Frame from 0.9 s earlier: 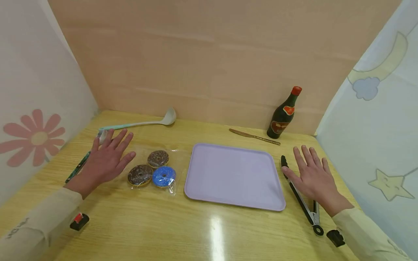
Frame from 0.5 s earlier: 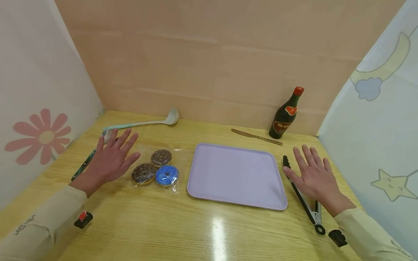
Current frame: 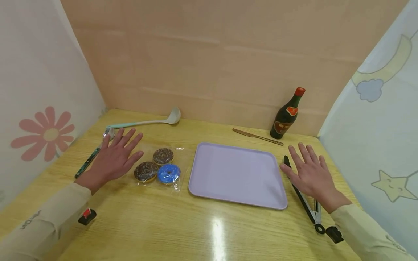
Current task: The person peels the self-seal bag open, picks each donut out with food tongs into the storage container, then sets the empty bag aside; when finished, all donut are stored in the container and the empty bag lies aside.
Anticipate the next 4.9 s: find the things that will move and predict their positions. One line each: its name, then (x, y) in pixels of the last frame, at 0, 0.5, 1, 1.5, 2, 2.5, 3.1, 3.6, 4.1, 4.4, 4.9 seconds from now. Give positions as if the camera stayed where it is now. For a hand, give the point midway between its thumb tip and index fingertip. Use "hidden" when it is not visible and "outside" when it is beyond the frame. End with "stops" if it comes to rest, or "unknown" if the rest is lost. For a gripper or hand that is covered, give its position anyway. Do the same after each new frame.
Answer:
left hand: (141, 144) (151, 155) (155, 159) (155, 161) stops
right hand: (290, 158) (217, 174) (174, 193) (176, 192) (182, 191) (192, 189) (183, 174) (182, 177) (189, 176) (196, 178) (188, 166)

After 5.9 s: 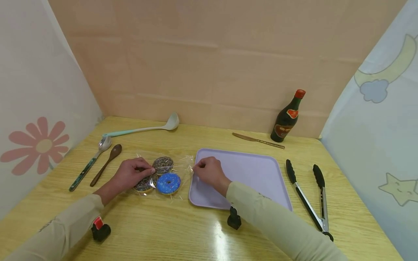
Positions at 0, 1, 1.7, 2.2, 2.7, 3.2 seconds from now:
right hand: (196, 171) (195, 165) (202, 165) (195, 181) (194, 186) (195, 187)

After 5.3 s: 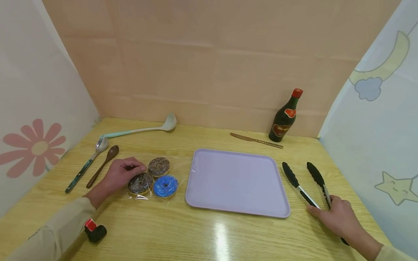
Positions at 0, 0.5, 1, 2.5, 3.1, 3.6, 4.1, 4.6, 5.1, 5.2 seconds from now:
blue frosted donut: (165, 186) (165, 186) (165, 186) (165, 186) (165, 186) (166, 190) (171, 185) (185, 180) (209, 167) (211, 166)
black-tipped metal tongs: (316, 196) (275, 186) (241, 189) (211, 185) (211, 186) (206, 188) (212, 187) (225, 186) (246, 179) (247, 179)
right hand: (323, 205) (288, 196) (255, 196) (226, 188) (224, 187) (220, 189) (227, 190) (243, 191) (263, 187) (263, 187)

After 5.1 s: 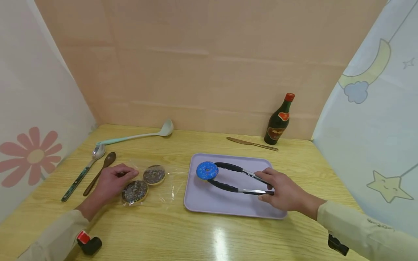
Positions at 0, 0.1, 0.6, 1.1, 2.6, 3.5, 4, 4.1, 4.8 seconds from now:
chocolate donut with golden sprinkles: (154, 174) (154, 174) (154, 174) (154, 174) (154, 174) (156, 173) (159, 174) (160, 175) (164, 176)
black-tipped metal tongs: (243, 181) (244, 181) (241, 180) (241, 180) (194, 189) (189, 187) (192, 188) (193, 188) (198, 191)
right hand: (260, 189) (260, 188) (257, 187) (257, 186) (207, 192) (201, 191) (205, 192) (206, 192) (213, 198)

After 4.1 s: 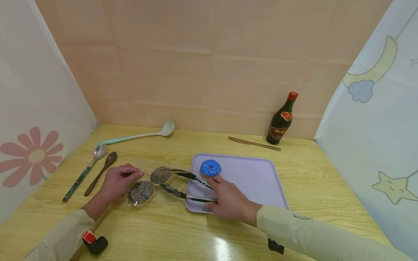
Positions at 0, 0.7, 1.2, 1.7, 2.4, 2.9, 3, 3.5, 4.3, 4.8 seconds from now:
chocolate donut with golden sprinkles: (161, 175) (166, 176) (179, 184) (205, 182) (233, 170) stops
black-tipped metal tongs: (195, 188) (200, 192) (216, 202) (242, 204) (266, 195) (267, 193) (267, 193) (267, 190) (218, 194) (203, 189)
right hand: (207, 193) (214, 199) (232, 212) (259, 217) (283, 208) (284, 205) (284, 205) (283, 202) (234, 201) (217, 193)

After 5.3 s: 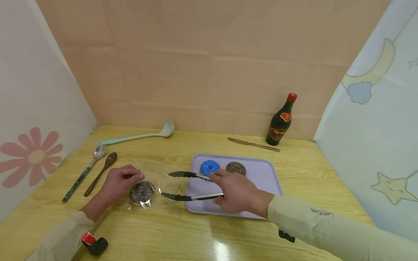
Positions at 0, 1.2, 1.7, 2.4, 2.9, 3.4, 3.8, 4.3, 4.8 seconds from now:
dark chocolate sprinkled donut: (142, 192) (142, 192) (142, 192) (143, 195) (148, 191) (153, 191) (150, 190) (155, 189) (157, 191)
black-tipped metal tongs: (199, 187) (195, 186) (191, 188) (184, 190) (189, 189) (189, 192) (188, 191) (191, 193) (192, 195)
right hand: (214, 190) (208, 189) (205, 189) (198, 191) (203, 191) (205, 194) (203, 194) (207, 197) (207, 201)

